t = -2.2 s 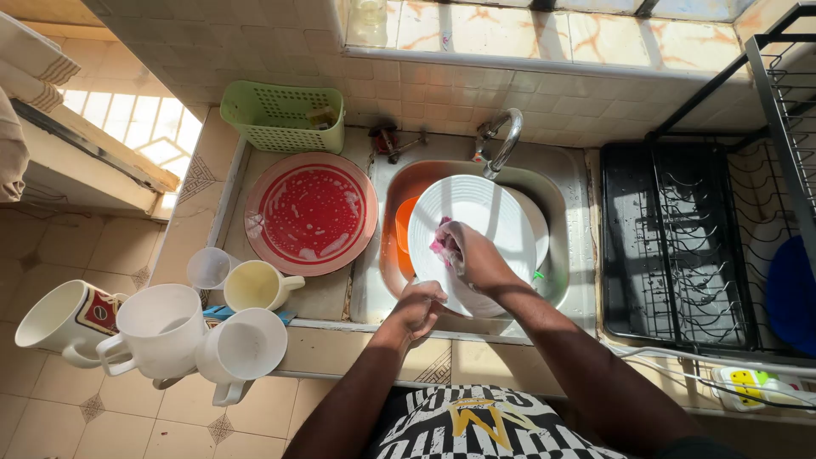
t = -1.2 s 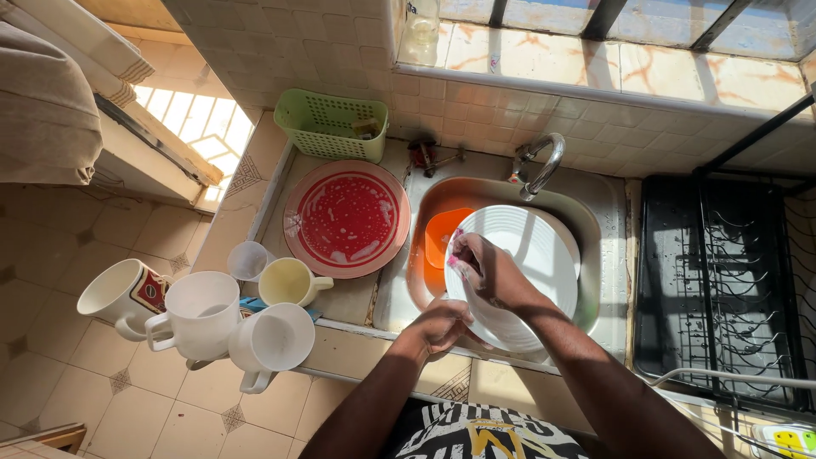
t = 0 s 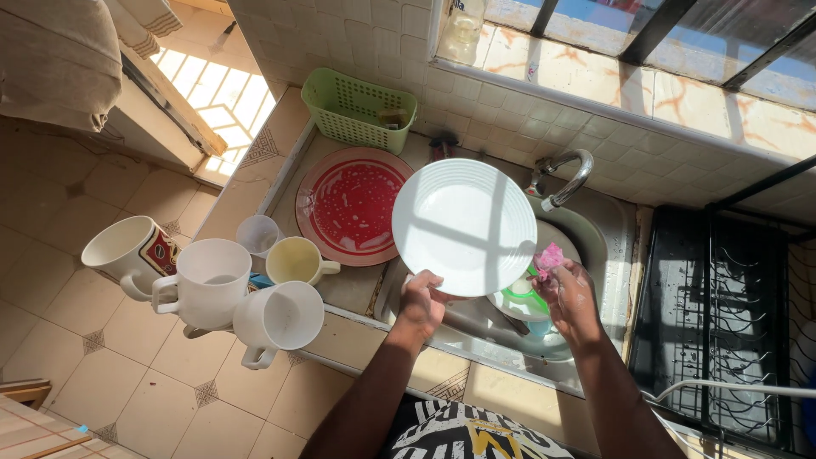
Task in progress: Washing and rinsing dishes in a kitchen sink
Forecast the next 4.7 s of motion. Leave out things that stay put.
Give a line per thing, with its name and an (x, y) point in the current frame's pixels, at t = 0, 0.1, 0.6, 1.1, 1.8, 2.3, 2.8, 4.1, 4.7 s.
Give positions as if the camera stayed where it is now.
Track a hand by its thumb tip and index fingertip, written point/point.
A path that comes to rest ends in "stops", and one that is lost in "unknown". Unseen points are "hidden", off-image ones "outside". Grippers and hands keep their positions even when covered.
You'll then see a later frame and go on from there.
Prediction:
white ridged dinner plate: (464, 227) (449, 220) (383, 210) (380, 216) (380, 214) (378, 213) (368, 207) stops
pink scrubbing cloth: (548, 261) (550, 263) (555, 282) (547, 283) (545, 287) (544, 286) (543, 289) (562, 299) (543, 303)
left hand: (443, 282)/(441, 266) (437, 273)/(438, 258) (415, 260)/(414, 252) (406, 254)/(410, 246) (417, 250)/(425, 240) (415, 248)/(424, 247) (405, 250)/(416, 247) (436, 260)/(445, 261) (445, 264)/(453, 265)
right hand: (548, 271)/(555, 262) (549, 275)/(557, 266) (554, 289)/(563, 281) (547, 290)/(554, 281) (545, 293)/(553, 284) (544, 293)/(552, 284) (544, 295)/(552, 287) (554, 293)/(565, 301) (543, 311)/(547, 308)

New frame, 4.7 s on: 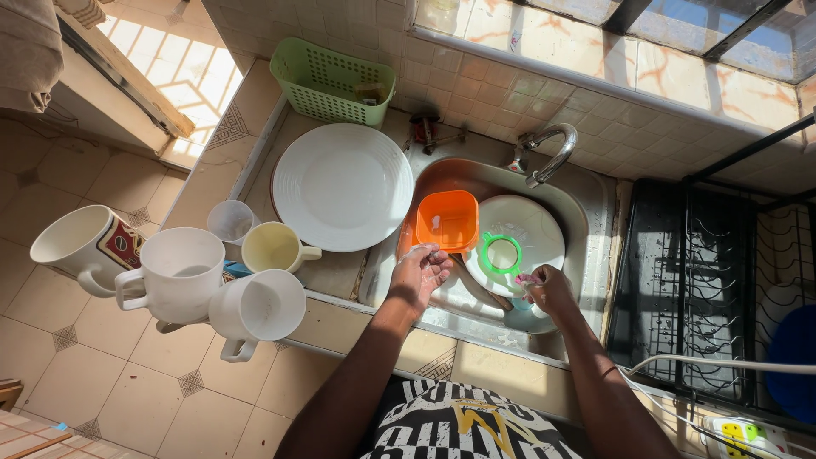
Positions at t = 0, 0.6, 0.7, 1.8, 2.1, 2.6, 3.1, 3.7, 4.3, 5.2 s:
pink scrubbing cloth: (527, 280) (515, 283) (504, 286) (505, 265) (538, 231) (458, 247) (459, 249) (453, 256) (465, 253) (463, 236)
green tea strainer: (501, 254) (488, 239) (478, 243) (460, 260) (457, 258) (444, 261) (446, 260) (442, 265) (449, 259) (451, 250)
left hand: (429, 246)/(437, 247) (436, 242)/(447, 247) (436, 240)/(448, 243) (443, 244)/(449, 243) (442, 242)/(448, 243) (444, 240)/(451, 242) (452, 246)/(453, 243) (452, 251)/(446, 242) (457, 252)/(457, 245) (446, 250)/(449, 243)
right hand: (527, 288)/(530, 285) (504, 289)/(508, 278) (494, 290)/(497, 276) (509, 267)/(510, 258) (532, 226)/(550, 222) (460, 265)/(472, 247) (465, 264)/(471, 245) (467, 270)/(472, 270) (469, 262)/(482, 266) (465, 241)/(461, 220)

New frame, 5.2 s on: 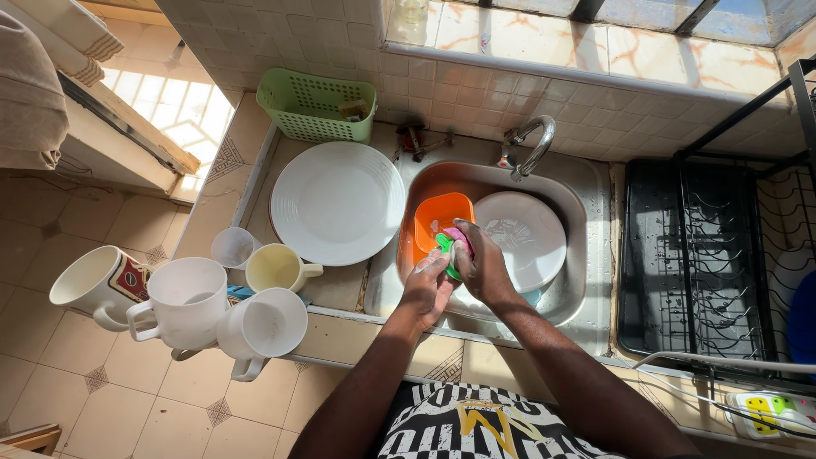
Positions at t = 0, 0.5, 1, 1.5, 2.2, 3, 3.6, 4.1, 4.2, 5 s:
pink scrubbing cloth: (459, 238) (460, 231) (447, 272) (447, 230) (449, 266) (446, 268) (471, 235) (472, 230) (479, 236) (504, 255)
left hand: (445, 254)/(448, 247) (449, 258)/(449, 250) (439, 252)/(445, 245) (451, 261)/(443, 251) (445, 258)/(442, 254) (440, 255)/(449, 249) (456, 269)/(454, 255) (444, 263)/(446, 254) (436, 255)/(441, 248) (440, 253)/(445, 250)
right hand: (461, 243)/(455, 223) (463, 239)/(456, 228) (451, 279)/(442, 257) (450, 235)/(443, 245) (449, 251)/(444, 235) (450, 275)/(439, 256) (480, 242)/(464, 242) (471, 231)/(464, 243) (472, 234)/(462, 247) (496, 252)/(493, 249)

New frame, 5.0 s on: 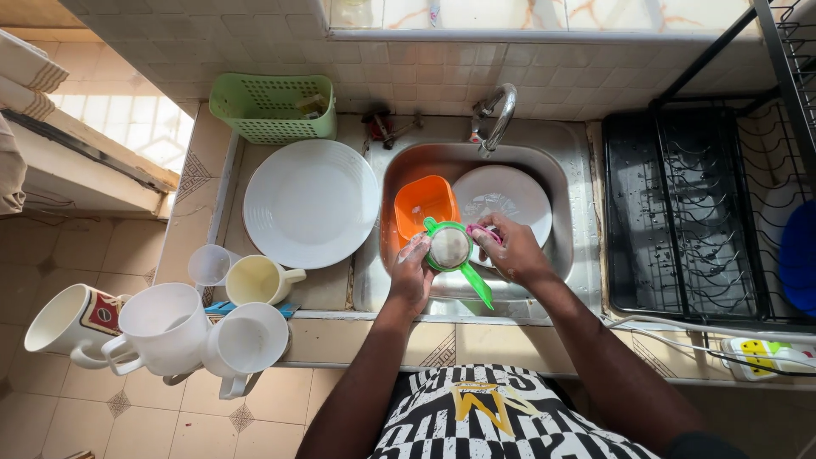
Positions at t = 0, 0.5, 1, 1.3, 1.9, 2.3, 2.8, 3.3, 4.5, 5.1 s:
pink scrubbing cloth: (486, 235) (477, 237) (486, 247) (484, 248) (476, 231) (465, 224) (466, 221) (473, 232) (473, 248) (465, 271)
green tea strainer: (449, 247) (449, 246) (450, 249) (451, 249) (455, 250) (450, 248) (452, 250) (441, 236) stops
left hand: (424, 240)/(429, 236) (426, 239)/(431, 234) (429, 238)/(434, 231) (431, 237)/(435, 230) (435, 241)/(437, 233) (427, 241)/(431, 233) (430, 240)/(436, 233) (418, 234)/(425, 224) stops
right hand: (477, 233)/(475, 230) (473, 240)/(466, 231) (477, 245)/(479, 240) (477, 247)/(476, 241) (470, 234)/(466, 227) (463, 227)/(457, 222) (468, 232)/(457, 225) (468, 237)/(465, 230) (469, 248)/(465, 246) (457, 256)/(455, 256)

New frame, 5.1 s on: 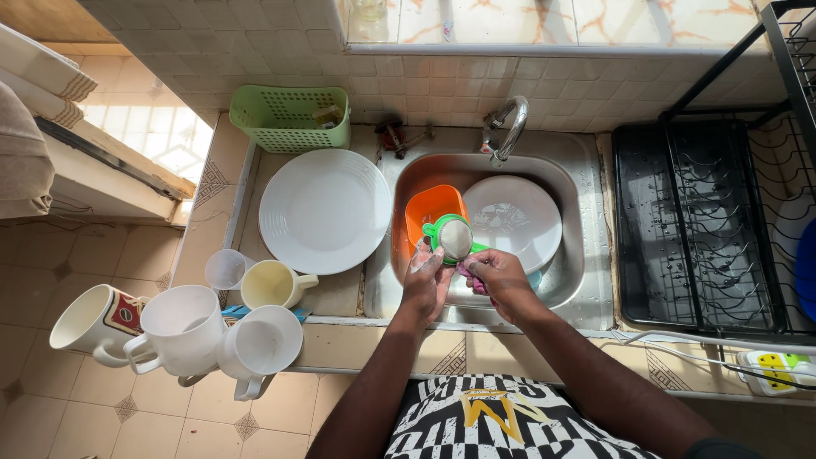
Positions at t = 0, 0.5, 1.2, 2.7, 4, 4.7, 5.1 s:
pink scrubbing cloth: (474, 278) (483, 265) (488, 254) (488, 263) (473, 263) (473, 264) (472, 256)
left hand: (440, 246)/(438, 226) (438, 246)/(434, 226) (442, 244)/(444, 234) (448, 247)/(450, 242) (446, 242)/(450, 244) (445, 246)/(450, 245) (453, 250)/(455, 251)
right hand: (467, 263)/(465, 262) (477, 253)/(480, 252) (483, 257)/(478, 250) (484, 269)/(483, 265) (468, 268)/(469, 263) (470, 265)/(467, 262) (467, 256)/(465, 253)

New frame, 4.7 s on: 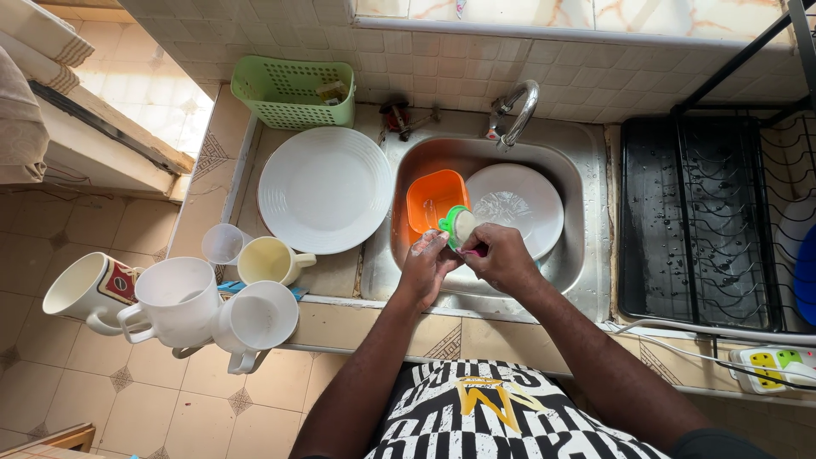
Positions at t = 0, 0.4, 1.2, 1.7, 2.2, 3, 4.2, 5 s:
pink scrubbing cloth: (473, 252) (473, 245) (479, 253) (530, 220) (533, 210) (502, 256) (495, 254) (468, 287)
green tea strainer: (462, 228) (467, 225) (458, 226) (448, 221) (453, 227) (461, 233) (453, 229) (435, 248)
left hand: (446, 233)/(452, 233) (454, 238)/(456, 239) (448, 230)/(450, 226) (426, 226)/(432, 223) (430, 226)/(434, 226) (437, 232)/(446, 231) (428, 226)/(440, 221) (444, 235)/(415, 206)
right hand: (470, 254)/(467, 251) (468, 245)/(467, 241) (476, 251)/(473, 250) (528, 210)/(534, 201) (530, 229)/(534, 197) (492, 256)/(502, 254) (494, 254)/(496, 247) (473, 289)/(472, 282)

